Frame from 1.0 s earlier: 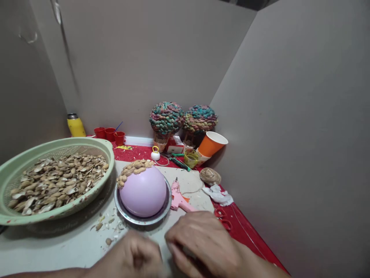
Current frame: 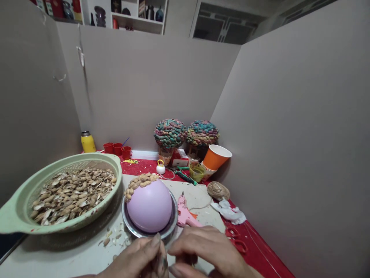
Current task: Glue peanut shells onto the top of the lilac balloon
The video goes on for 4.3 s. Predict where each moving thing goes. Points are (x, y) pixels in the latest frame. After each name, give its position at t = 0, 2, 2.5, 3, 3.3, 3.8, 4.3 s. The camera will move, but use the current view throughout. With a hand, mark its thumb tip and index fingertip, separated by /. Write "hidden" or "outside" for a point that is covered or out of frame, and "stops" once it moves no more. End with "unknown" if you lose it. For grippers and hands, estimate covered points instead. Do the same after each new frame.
pink hot glue gun: (185, 214) (185, 214) (246, 189) (203, 178) (185, 178) (189, 183) (196, 195)
right hand: (179, 270)/(170, 259) (190, 221)/(188, 214) (237, 204)/(227, 190) (188, 178)/(183, 178) (175, 178)/(168, 177) (175, 184)/(170, 188) (180, 194)/(173, 189)

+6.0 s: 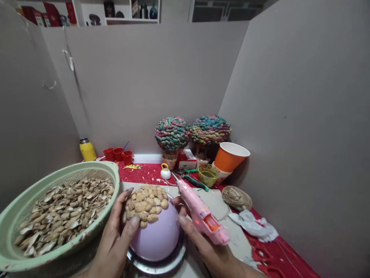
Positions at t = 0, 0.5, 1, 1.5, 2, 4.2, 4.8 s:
pink hot glue gun: (199, 212) (204, 215) (213, 218) (221, 224) (218, 223) (208, 218) (206, 204)
left hand: (133, 212)/(129, 191) (129, 204)/(126, 190) (131, 201)/(131, 190) (126, 201)/(132, 186) (133, 199)/(139, 186) outside/(110, 232) (128, 257)/(116, 216)
right hand: (181, 216)/(177, 219) (182, 219)/(178, 216) (187, 216)/(182, 214) (194, 221)/(188, 223) (190, 222)/(185, 225) (185, 217)/(180, 217) (186, 207)/(180, 208)

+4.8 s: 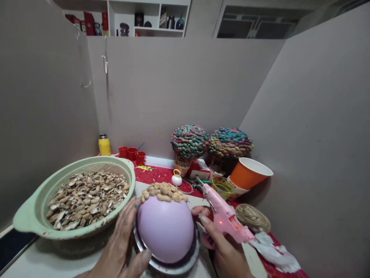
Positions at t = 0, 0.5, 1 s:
pink hot glue gun: (224, 214) (214, 210) (212, 206)
left hand: (142, 249)/(135, 208) (142, 256)/(141, 219) (143, 258)/(145, 223)
right hand: (203, 214)/(195, 213) (197, 210)/(188, 204) (196, 207)/(188, 202)

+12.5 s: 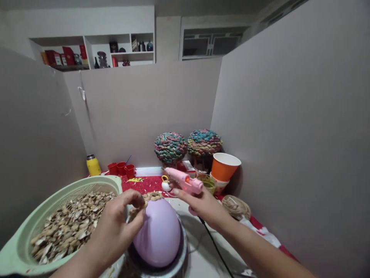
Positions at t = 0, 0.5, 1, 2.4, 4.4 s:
pink hot glue gun: (185, 181) (179, 193) (178, 193) (179, 201) (189, 241)
peanut shell half: (144, 205) (153, 202) (149, 203) (144, 209) hidden
left hand: (141, 208)/(144, 211) (149, 207)/(150, 210) (147, 208)/(151, 206) (140, 202)/(142, 211) (169, 249)/(173, 251)
right hand: (172, 188)/(168, 174) (167, 203)/(158, 186) (167, 201)/(159, 187) (166, 208)/(165, 205) (178, 240)/(186, 249)

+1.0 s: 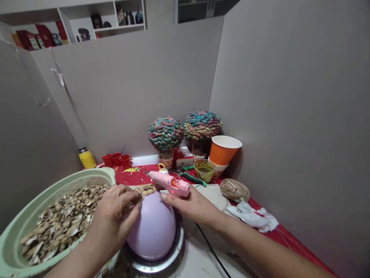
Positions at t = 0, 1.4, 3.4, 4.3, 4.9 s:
pink hot glue gun: (171, 184) (172, 191) (182, 237) (197, 273) outside
peanut shell half: (140, 196) (134, 204) hidden hidden hidden
peanut shell half: hidden hidden hidden (149, 261) (135, 251)
left hand: (138, 202)/(142, 200) (129, 197)/(132, 205) (158, 250)/(164, 248) (147, 263)/(155, 242) (131, 265)/(136, 232)
right hand: (158, 194)/(151, 178) (159, 200)/(159, 196) (168, 241)/(180, 244) unknown

